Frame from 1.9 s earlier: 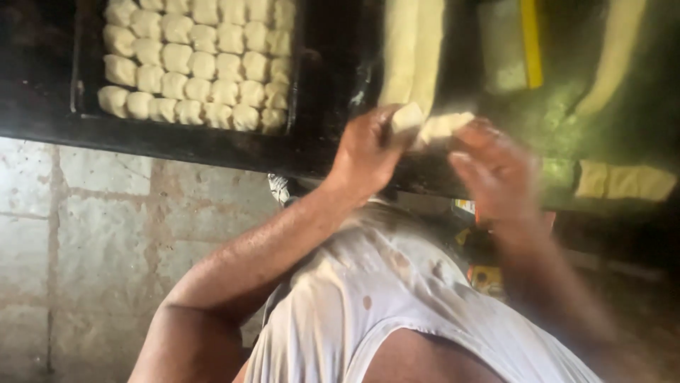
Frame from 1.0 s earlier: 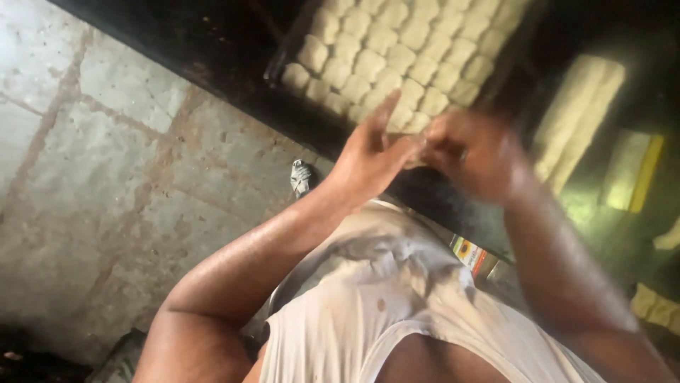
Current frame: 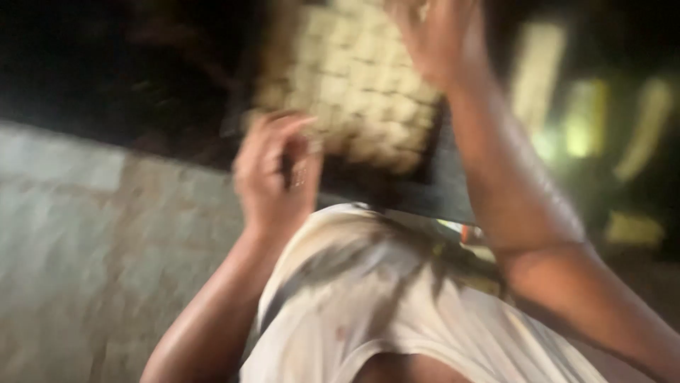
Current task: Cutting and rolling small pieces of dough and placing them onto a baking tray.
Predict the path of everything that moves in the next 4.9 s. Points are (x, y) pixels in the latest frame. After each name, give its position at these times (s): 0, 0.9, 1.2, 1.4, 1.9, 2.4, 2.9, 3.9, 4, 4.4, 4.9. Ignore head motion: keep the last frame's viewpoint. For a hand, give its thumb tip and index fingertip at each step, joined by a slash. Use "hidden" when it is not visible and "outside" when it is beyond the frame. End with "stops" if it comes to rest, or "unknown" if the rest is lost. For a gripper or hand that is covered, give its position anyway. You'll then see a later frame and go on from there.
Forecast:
small dough piece: (618, 227) (529, 203) (508, 165) (499, 163) (540, 180) (534, 177) (521, 190) (454, 161) (432, 149) (386, 159) hidden
left hand: (309, 141)/(308, 120) (495, 211)/(496, 192) (463, 170)/(458, 155) (454, 170)/(452, 152) (504, 191)/(505, 176) (492, 160)/(490, 144) (467, 186)/(453, 182) (439, 157)/(439, 149) (426, 151)/(422, 147) (371, 158)/(354, 111) (287, 160)/(283, 144)

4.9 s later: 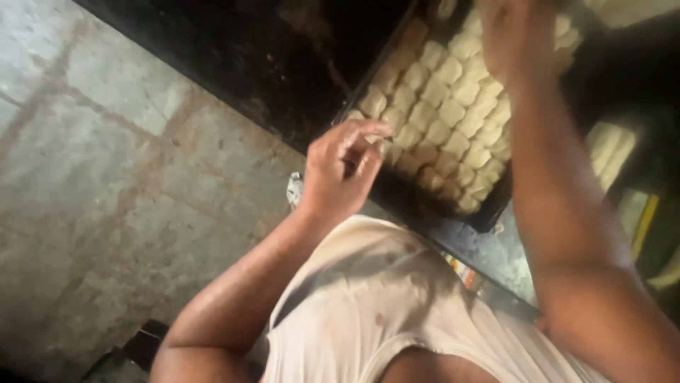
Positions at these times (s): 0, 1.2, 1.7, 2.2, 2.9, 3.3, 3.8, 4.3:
small dough piece: (648, 334) (648, 334) (648, 334) (606, 340) (546, 252) (550, 260) (525, 237) (513, 214)
left hand: (380, 148)/(384, 132) (375, 152)/(378, 141) (401, 154)/(408, 144) (480, 200)/(489, 196) (491, 220)/(500, 209) (491, 220)/(500, 210) (465, 213)/(459, 210) (465, 202)/(471, 163)
right hand: (482, 1)/outside (466, 29)/(472, 11) (560, 131)/(565, 114) (594, 354)/(611, 335) (507, 237)/(527, 229) (501, 234)/(509, 224) (523, 272)/(540, 259) (478, 204)/(487, 188)

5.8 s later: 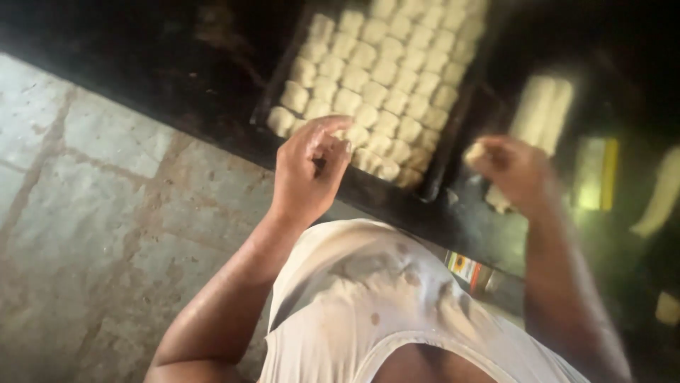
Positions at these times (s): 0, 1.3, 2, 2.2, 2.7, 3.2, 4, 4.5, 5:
small dough piece: (668, 309) (668, 309) (542, 261) (533, 237) (513, 228) (486, 220) (412, 191) (360, 171) hidden
left hand: (343, 145)/(344, 122) (296, 157)/(300, 140) (459, 240)/(472, 209) (491, 244)/(497, 216) (469, 204)/(470, 191) (434, 202)/(423, 198) (397, 185)/(399, 187) (363, 173)/(367, 150) (294, 186)/(291, 166)
right hand: (472, 161)/(478, 139) (461, 78)/(468, 58) (542, 266)/(561, 241) (495, 237)/(501, 214) (465, 221)/(475, 211) (482, 225)/(489, 207) (423, 182)/(427, 184) (380, 173)/(376, 146) (352, 11)/(364, 8)

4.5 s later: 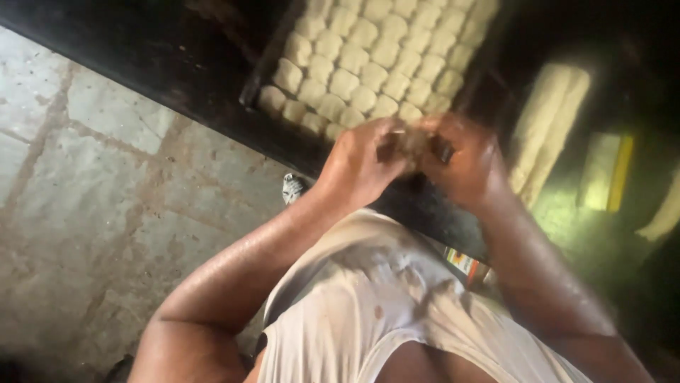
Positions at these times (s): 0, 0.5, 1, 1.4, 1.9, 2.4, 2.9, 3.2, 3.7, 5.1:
long dough strip: (559, 133) (559, 133) (559, 133) (533, 228) (620, 250) (615, 241) (614, 237) (600, 234) (598, 229) (599, 236)
left hand: (403, 151)/(407, 128) (336, 160)/(335, 139) (403, 159)/(412, 141) (483, 204)/(517, 153) (531, 228)/(522, 213) (554, 219)/(543, 214) (539, 213)/(530, 209) (533, 212)/(523, 206) (507, 210)/(501, 207) (499, 232)/(500, 219)
right hand: (418, 152)/(416, 125) outside (675, 55)/outside (540, 255)/(542, 235) (638, 286)/(648, 274) (579, 250)/(594, 236) (558, 241)/(574, 226) (547, 238)/(560, 222) (534, 230)/(544, 216) (598, 172)/(648, 157)

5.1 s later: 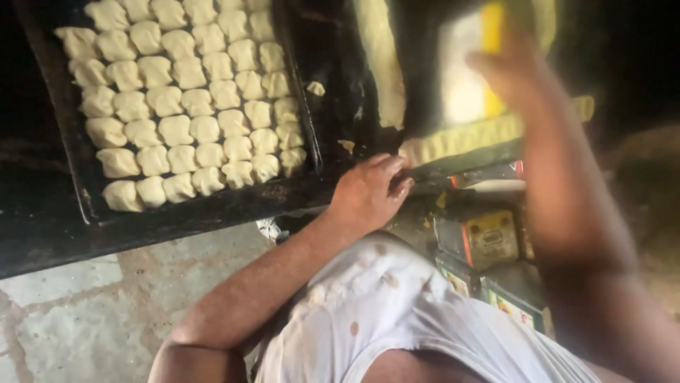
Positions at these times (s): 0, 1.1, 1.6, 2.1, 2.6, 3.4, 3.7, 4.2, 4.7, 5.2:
yellow-handled dough scraper: (474, 66) (599, 121) (633, 106) (492, 73) (427, 64) stops
small dough piece: hidden (414, 171) (414, 171) (402, 180) (365, 160) (379, 164) (385, 153) (349, 150) (340, 154) (352, 130)
left hand: (408, 182)/(403, 169) (394, 177)/(387, 162) (406, 174)/(397, 159) (396, 178)/(394, 163) (372, 166)/(373, 151) (359, 175)/(357, 173) (377, 179)/(358, 172) (355, 159)/(363, 153) (337, 174)/(305, 132) (199, 196)/(171, 166)
right hand: (472, 60)/(507, 15) (577, 113)/(588, 95) (601, 119)/(620, 111) (484, 83)/(518, 34) (386, 193)/(391, 167) (382, 157)/(382, 147) (395, 156)/(392, 136) (368, 198)/(374, 172) (349, 161)/(340, 148) (343, 127)/(351, 118)

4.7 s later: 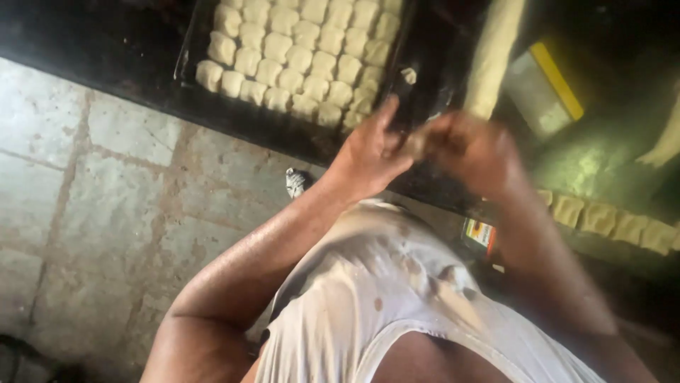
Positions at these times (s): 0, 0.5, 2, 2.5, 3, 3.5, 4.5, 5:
small dough piece: (415, 144) (430, 132) hidden hidden hidden hidden hidden hidden
small dough piece: hidden hidden (513, 205) (436, 160) (435, 150) (415, 160) (370, 127) hidden
left hand: (407, 157)/(396, 110) (290, 117)/(283, 81) (362, 130)/(369, 116) (429, 176)/(426, 175) (420, 150)/(421, 149) (413, 168)/(412, 165) (371, 144)/(367, 136) (255, 139)/(254, 121)
right hand: (423, 150)/(422, 135) (426, 124)/(435, 120) (519, 201)/(530, 198) (453, 151)/(459, 136) (443, 140)/(441, 133) (450, 140)/(452, 128) (377, 132)/(377, 119) outside

